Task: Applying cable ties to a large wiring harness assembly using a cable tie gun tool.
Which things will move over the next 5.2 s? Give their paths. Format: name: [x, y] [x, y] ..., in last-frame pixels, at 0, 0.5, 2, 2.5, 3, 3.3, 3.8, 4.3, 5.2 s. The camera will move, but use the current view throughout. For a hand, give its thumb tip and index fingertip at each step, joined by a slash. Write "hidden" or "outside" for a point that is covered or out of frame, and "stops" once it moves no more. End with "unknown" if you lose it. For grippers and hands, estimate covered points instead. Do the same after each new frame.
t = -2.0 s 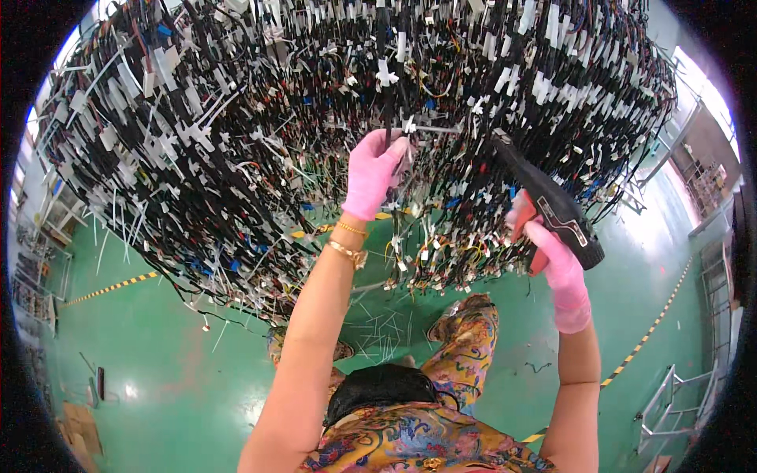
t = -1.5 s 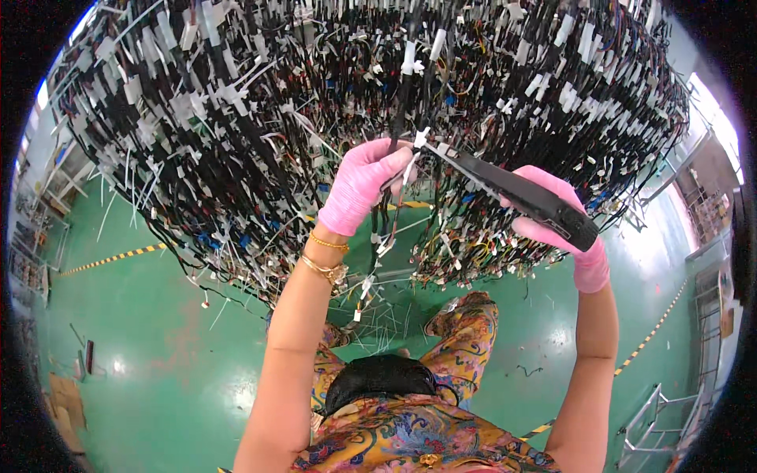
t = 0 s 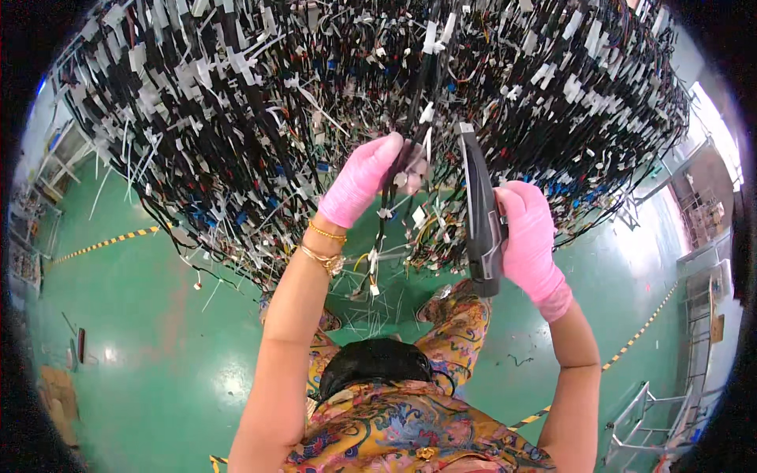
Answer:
black and orange cable tie gun: [481, 219] [444, 224] [439, 282] [429, 301] [405, 291] [428, 283] [460, 280] [435, 277] [462, 282]
black wiring harness with white ties: [414, 114] [419, 130] [384, 192] [388, 193] [389, 192] [366, 193] [391, 151] [420, 175] [391, 189]
left hand: [397, 132]/[420, 156] [435, 187]/[431, 170] [360, 249]/[371, 253] [370, 251]/[379, 251] [388, 259]/[381, 250] [370, 261]/[369, 261] [406, 199]/[397, 178] [428, 247]/[426, 248] [407, 243]/[413, 241]
right hand: [496, 228]/[495, 191] [460, 249]/[463, 200] [432, 296]/[422, 260] [432, 301]/[424, 285] [424, 306]/[417, 270] [442, 302]/[441, 268] [469, 297]/[475, 263] [451, 293]/[453, 259] [454, 292]/[435, 280]

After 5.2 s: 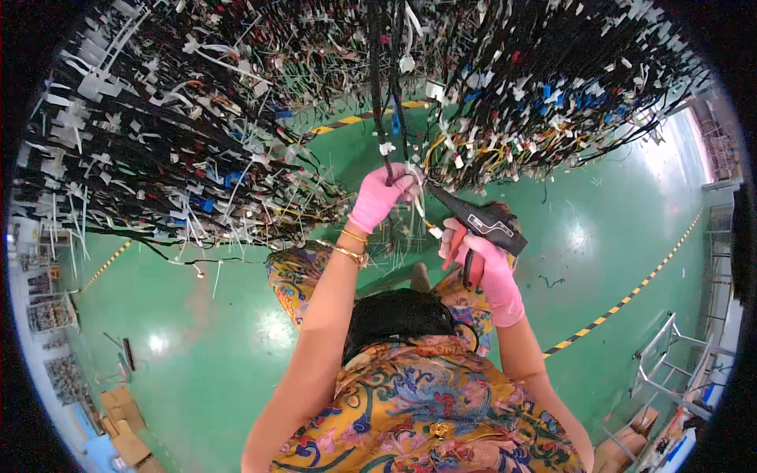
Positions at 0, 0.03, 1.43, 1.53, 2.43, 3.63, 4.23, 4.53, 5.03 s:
black and orange cable tie gun: [480, 223] [479, 226] [471, 246] [473, 243] [482, 257] [453, 256] [480, 284] stops
black wiring harness with white ties: [378, 116] [379, 118] [388, 136] [390, 136] [382, 137] [406, 141] [367, 145] [369, 158] [365, 162]
left hand: [409, 177]/[416, 173] [409, 180]/[415, 176] [412, 202]/[414, 191] [412, 202]/[415, 191] [393, 204]/[399, 197] [393, 209]/[395, 199] [388, 203]/[388, 200] [415, 217]/[418, 208] [426, 223]/[426, 210]
right hand: [470, 238]/[447, 222] [469, 239]/[445, 224] [467, 264]/[442, 251] [465, 264]/[445, 257] [463, 277]/[463, 249] [468, 259]/[454, 240] [474, 292]/[474, 265] [461, 300]/[445, 281] [468, 306]/[445, 281]

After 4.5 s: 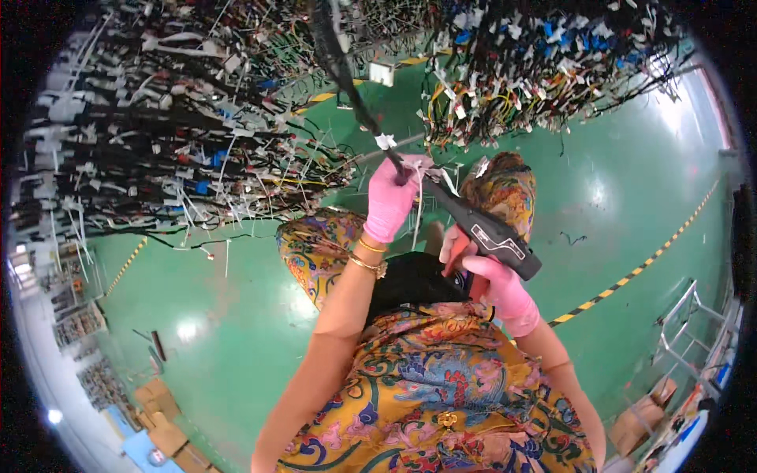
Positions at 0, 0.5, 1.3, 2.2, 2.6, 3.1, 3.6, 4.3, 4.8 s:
black and orange cable tie gun: [488, 235] [492, 239] [491, 240] [447, 255] [469, 242] [510, 215] [506, 231] stops
black wiring harness with white ties: [363, 116] [357, 120] [364, 121] [344, 98] [326, 39] [324, 89] [337, 114] [346, 116] [357, 118]
left hand: [418, 172]/[421, 163] [431, 178]/[429, 164] [422, 176]/[422, 166] [405, 148]/[390, 129] [369, 67]/[355, 63] [397, 115]/[402, 117] [414, 146]/[420, 148] [422, 151]/[427, 149] [429, 159]/[431, 152]
right hand: [470, 261]/[453, 239] [478, 267]/[453, 240] [466, 271]/[457, 256] [441, 268]/[449, 233] [453, 258]/[463, 229] [485, 241]/[476, 213] [481, 258]/[466, 223] [487, 261]/[466, 227] [480, 253]/[465, 235]

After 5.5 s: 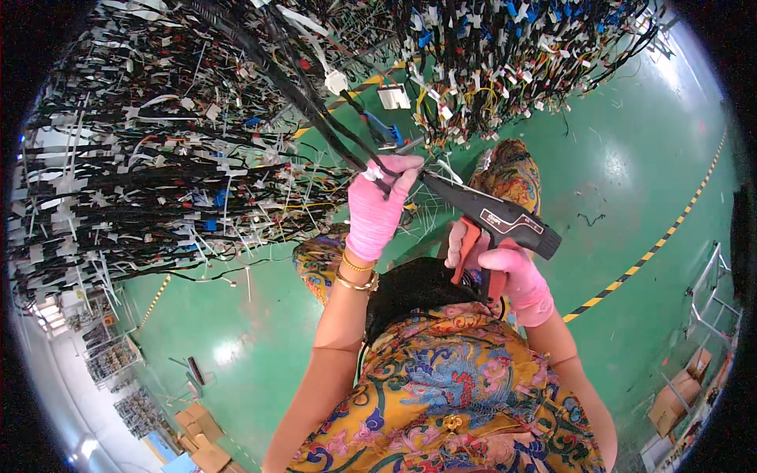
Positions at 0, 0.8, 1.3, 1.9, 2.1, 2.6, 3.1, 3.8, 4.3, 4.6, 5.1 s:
black and orange cable tie gun: [500, 220] [463, 244] [435, 233] [493, 210] [489, 207] [484, 207] [465, 221] [459, 228] [432, 222] [445, 201] [428, 152]
black wiring harness with white ties: [341, 144] [320, 133] [350, 129] [353, 119] [342, 119] [348, 108] [378, 111] [382, 108] [352, 120] [358, 119] [379, 97]
left hand: [409, 172]/[413, 161] [385, 155]/[390, 145] [417, 192]/[412, 184] [393, 197]/[382, 175] [374, 196]/[369, 185] [351, 186]/[367, 174] [368, 190]/[383, 182] [380, 185]/[390, 175] [400, 189]/[396, 184] [400, 190]/[396, 189] [422, 204]/[423, 178]
right hand: [485, 257]/[457, 226] [456, 256]/[458, 229] [453, 253]/[451, 211] [472, 234]/[475, 199] [468, 237]/[466, 199] [461, 234]/[452, 195] [461, 236]/[441, 199] [457, 235]/[451, 222] [458, 234]/[441, 200] [464, 213]/[451, 178] [415, 185]/[389, 148]

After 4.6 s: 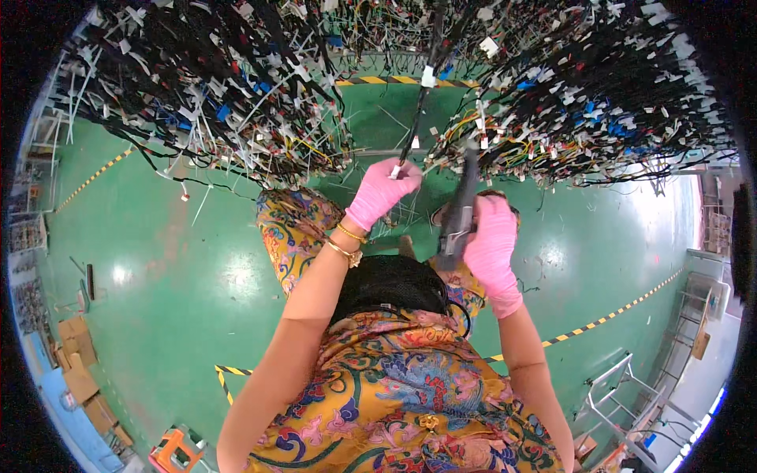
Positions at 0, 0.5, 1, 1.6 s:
black and orange cable tie gun: [459, 213] [501, 167] [593, 149] [595, 171]
black wiring harness with white ties: [421, 104] [471, 101] [514, 133] [517, 166]
left hand: [421, 184]/[414, 181] [440, 205]/[446, 184] [406, 153]/[432, 182] [391, 150]/[399, 155]
right hand: [468, 231]/[476, 197] [477, 186]/[466, 145] [591, 162]/[579, 122] [595, 191]/[577, 152]

